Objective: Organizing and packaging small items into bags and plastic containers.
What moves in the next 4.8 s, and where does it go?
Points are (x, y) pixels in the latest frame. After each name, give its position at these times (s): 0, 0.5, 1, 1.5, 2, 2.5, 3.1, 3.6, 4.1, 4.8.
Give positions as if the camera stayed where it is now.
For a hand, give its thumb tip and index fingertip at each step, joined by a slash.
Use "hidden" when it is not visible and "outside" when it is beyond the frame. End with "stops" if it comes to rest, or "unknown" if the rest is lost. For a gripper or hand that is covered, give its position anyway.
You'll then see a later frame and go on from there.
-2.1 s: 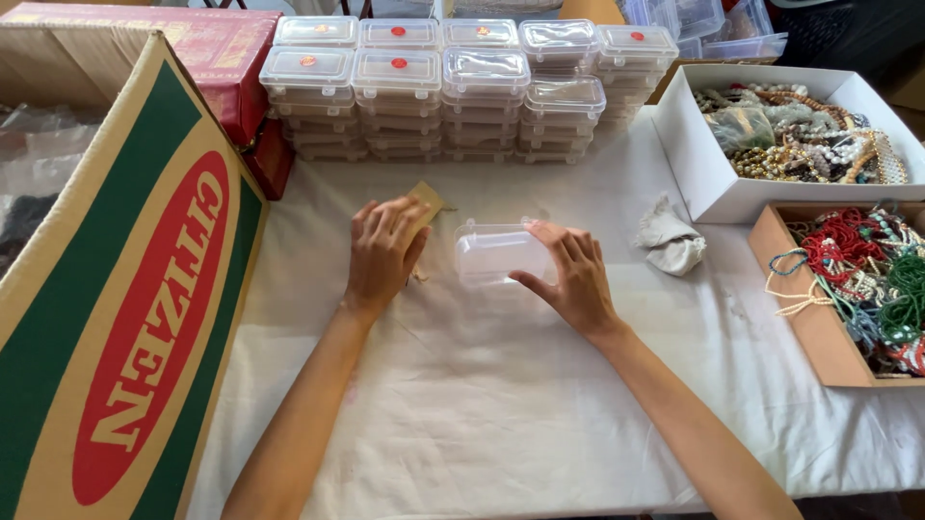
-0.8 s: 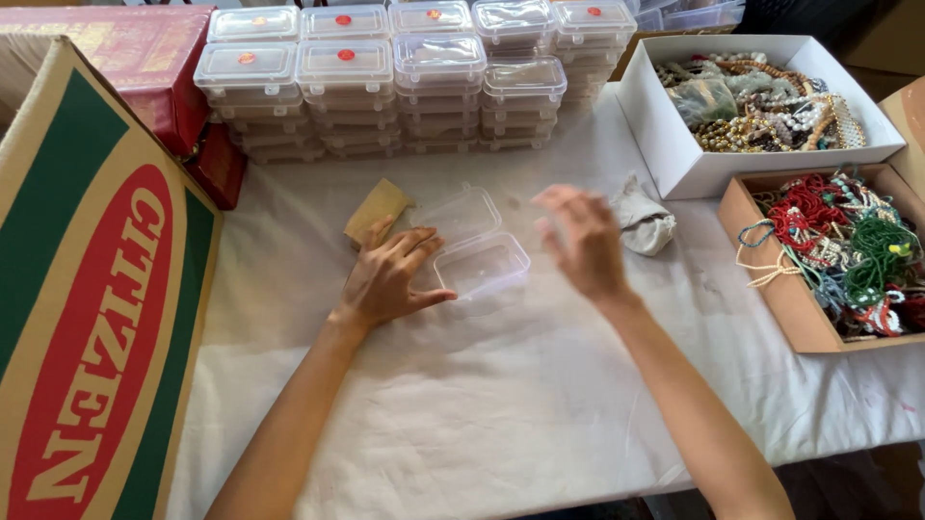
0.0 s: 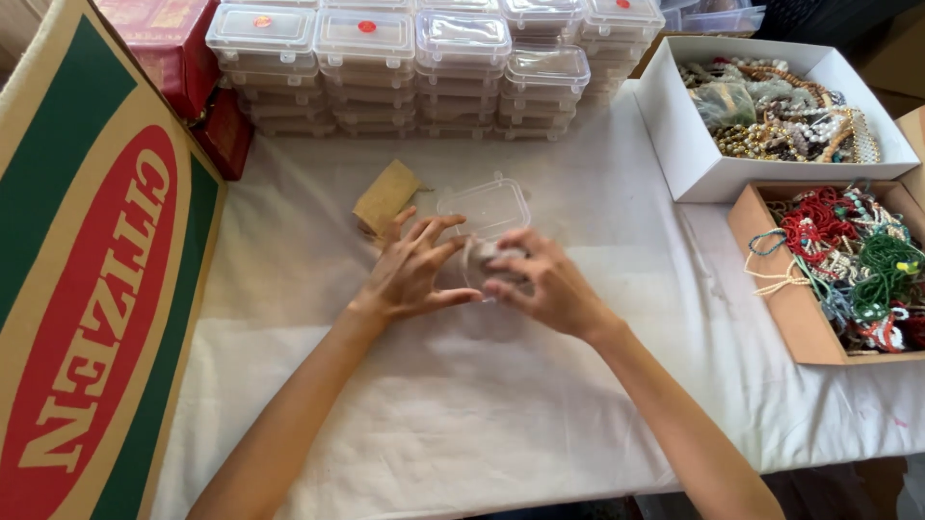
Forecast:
grey wiping cloth: (496, 260) (496, 270) (487, 262) (475, 268) (471, 259) (506, 267) (487, 256) stops
right hand: (498, 281)/(493, 264) (534, 267)/(518, 265) (507, 276)/(503, 261) (481, 299)/(487, 272) (465, 319)/(477, 258) (496, 303)/(516, 270) (478, 318)/(490, 264) (483, 318)/(488, 274) (474, 327)/(480, 269) (487, 312)/(486, 276)

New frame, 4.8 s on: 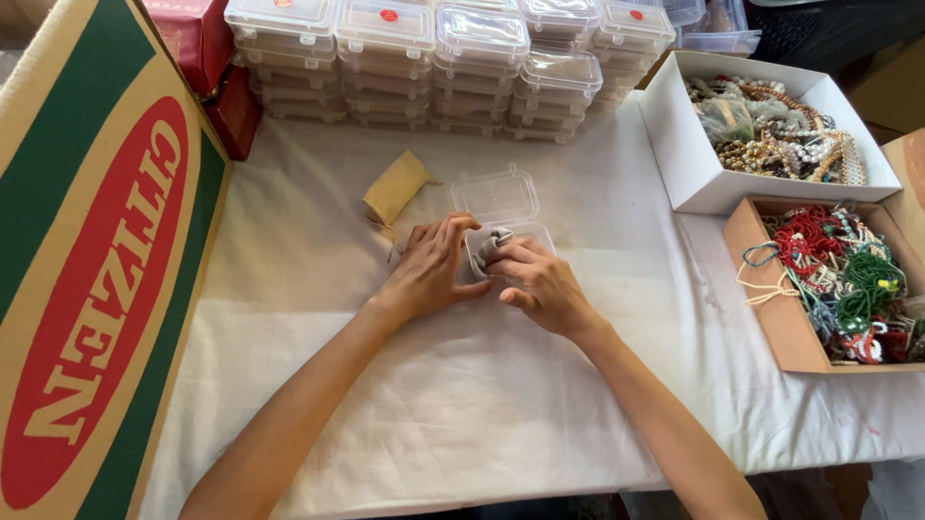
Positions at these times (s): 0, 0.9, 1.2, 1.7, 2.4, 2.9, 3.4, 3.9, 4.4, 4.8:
grey wiping cloth: (490, 247) (514, 241) (498, 244) (489, 242) (502, 242) (491, 244) (514, 248) (491, 239) (506, 242) (490, 242)
right hand: (492, 304)/(489, 270) (492, 295)/(511, 250) (492, 311)/(492, 263) (478, 308)/(486, 260) (487, 314)/(484, 256) (486, 309)/(487, 268) (487, 291)/(513, 257) (477, 307)/(482, 245) (484, 307)/(494, 252) (486, 321)/(481, 262)

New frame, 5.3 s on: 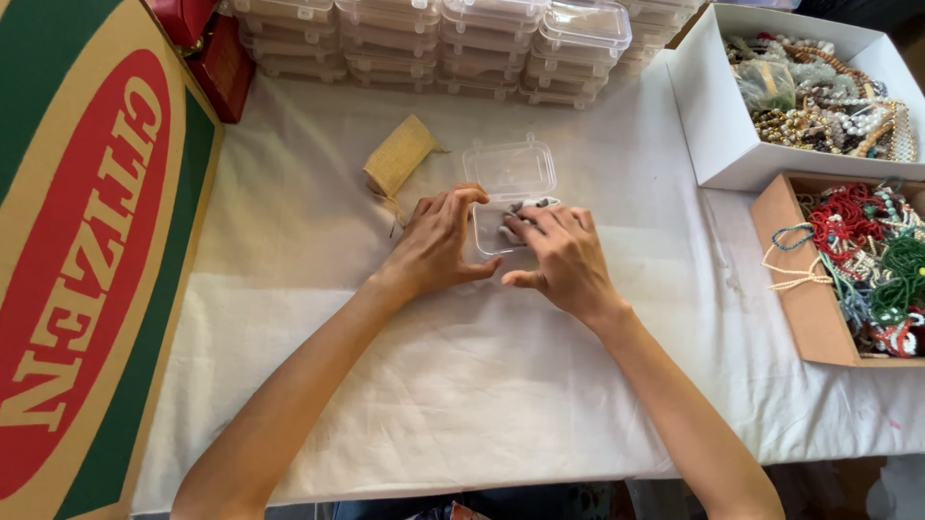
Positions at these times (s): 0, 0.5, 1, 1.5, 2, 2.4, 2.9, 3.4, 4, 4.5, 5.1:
grey wiping cloth: (523, 220) (531, 217) (505, 221) (518, 230) (524, 224) (496, 225) (523, 223) (515, 226) (494, 224) (524, 232) (532, 230)
right hand: (497, 282)/(513, 219) (514, 269)/(527, 241) (495, 296)/(495, 226) (493, 292)/(509, 244) (496, 276)/(517, 228) (476, 301)/(490, 238) (500, 282)/(527, 242) (493, 276)/(511, 222) (479, 297)/(485, 239) (503, 267)/(524, 233) (504, 270)/(525, 218)

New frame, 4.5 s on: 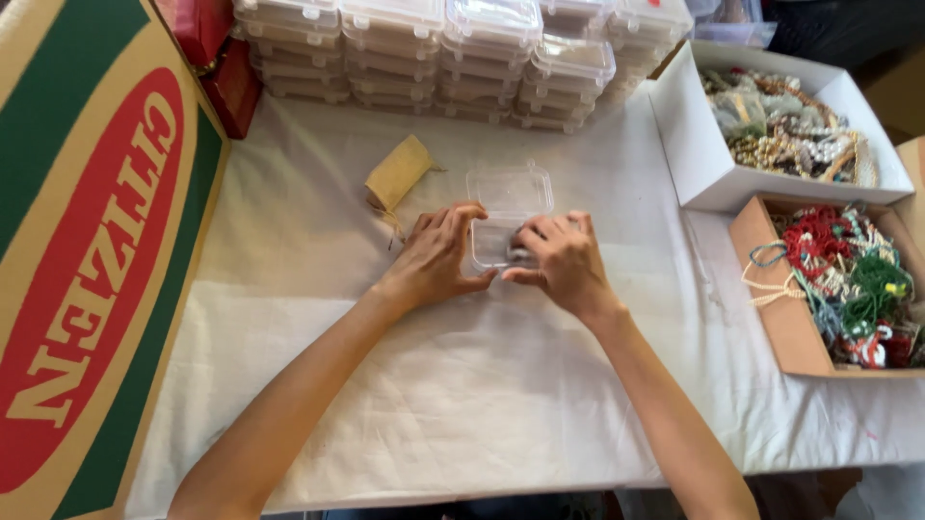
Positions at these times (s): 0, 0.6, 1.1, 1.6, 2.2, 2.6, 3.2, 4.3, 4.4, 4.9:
clear hinged plastic box: (512, 221) (515, 220) (514, 225) (516, 222) (516, 224) (522, 225) (519, 226) (513, 241) (516, 235) (514, 227)
tan drawstring pouch: (397, 172) (397, 172) (397, 172) (397, 172) (397, 172) (397, 172) (397, 172) (510, 213) (520, 229) (516, 248)
grey wiping cloth: (520, 246) (528, 244) (498, 245) (503, 236) (520, 243) (495, 243) (670, 198) (648, 208) stops
left hand: (493, 277)/(480, 215) (497, 278)/(480, 214) (491, 281)/(481, 217) (490, 280)/(482, 215) (496, 280)/(483, 219) (499, 280)/(487, 216) (496, 281)/(494, 231) (498, 227)/(508, 194) (511, 242)/(524, 212) (502, 234)/(496, 226)
right hand: (500, 279)/(520, 248) (501, 283)/(521, 234) (513, 281)/(495, 263) (492, 311)/(499, 262) (500, 290)/(515, 260) (509, 262)/(505, 248) (597, 211)/(594, 196) (530, 247)/(550, 195) (536, 237)/(546, 201) (544, 237)/(550, 226)

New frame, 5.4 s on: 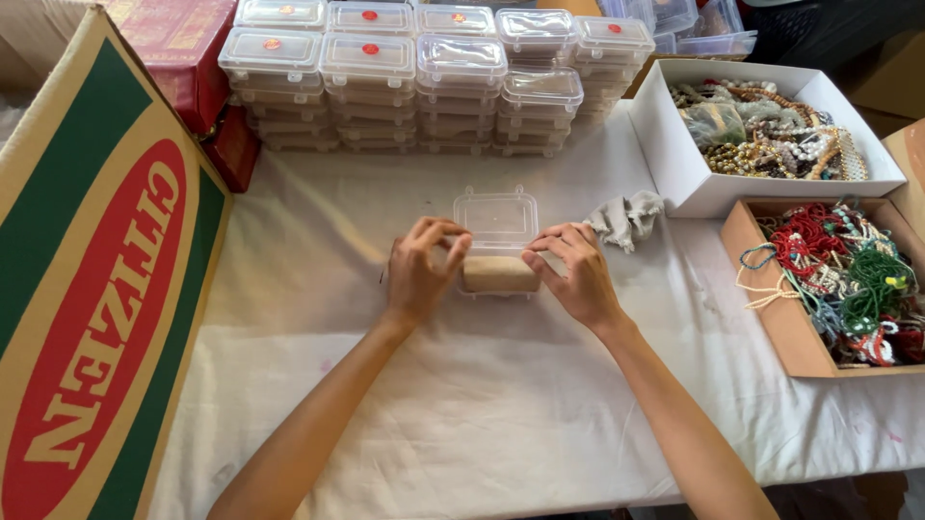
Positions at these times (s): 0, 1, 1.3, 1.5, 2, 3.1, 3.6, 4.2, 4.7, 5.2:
clear hinged plastic box: (497, 250) (497, 250) (497, 250) (497, 250) (497, 250) (497, 250) (501, 250) (499, 251) (503, 268) (498, 282)
left hand: (468, 242)/(464, 237) (471, 257)/(473, 248) (466, 257)/(474, 246) (464, 254)/(466, 221) (482, 256)/(469, 233) (470, 259)/(462, 230) (484, 282)/(444, 203) (480, 279)/(441, 205) (475, 264)/(470, 236) (471, 279)/(470, 263)
right hand: (525, 259)/(530, 254) (514, 287)/(507, 272) (515, 289)/(509, 274) (512, 286)/(514, 275) (514, 284)/(517, 275) (543, 248)/(553, 223) (530, 277)/(563, 209) (530, 268)/(552, 215) (535, 265)/(538, 244) (548, 273)/(527, 259)

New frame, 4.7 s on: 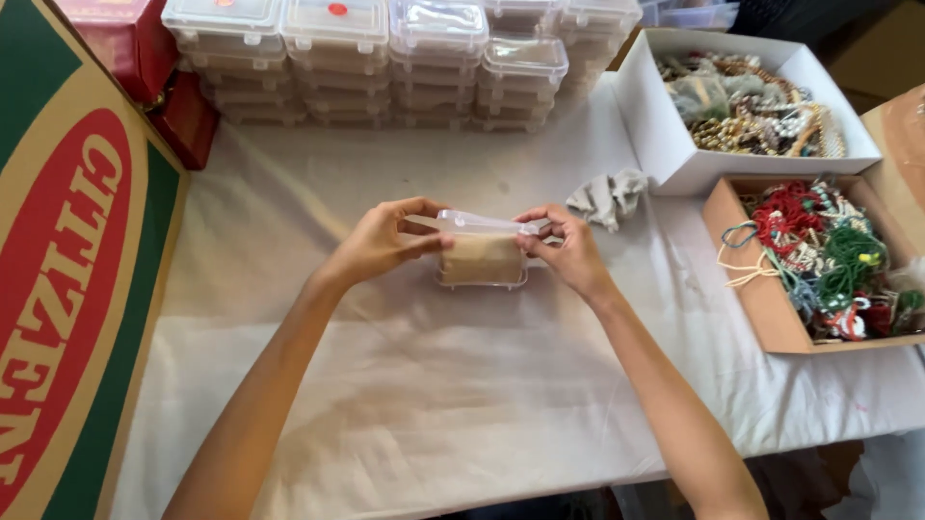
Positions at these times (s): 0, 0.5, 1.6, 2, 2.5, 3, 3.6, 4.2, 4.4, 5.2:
clear hinged plastic box: (483, 248) (477, 263) (486, 251) (491, 238) (491, 236) (490, 238) (493, 233) (492, 239) (487, 235) (467, 259)
tan drawstring pouch: (481, 260) (478, 266) (486, 259) (491, 240) (491, 240) (488, 244) (491, 240) (490, 243) (486, 238) hidden
grey wiping cloth: (607, 198) (607, 198) (607, 198) (607, 198) (607, 198) (607, 198) (607, 198) (607, 198) (607, 198) (498, 244)
left hand: (454, 245)/(448, 215) (449, 260)/(448, 243) (445, 274)/(454, 241) (462, 263)/(461, 222) (462, 245)/(463, 212) (460, 233)/(474, 198) (465, 237)/(473, 194) (457, 255)/(459, 211) (454, 259)/(456, 223) (463, 289)/(455, 220)
right hand: (516, 245)/(518, 223) (529, 253)/(508, 239) (498, 289)/(492, 236) (509, 252)/(514, 212) (509, 240)/(522, 188) (513, 237)/(525, 198) (515, 231)/(523, 195) (511, 237)/(520, 206) (508, 246)/(519, 196) (502, 274)/(484, 256)

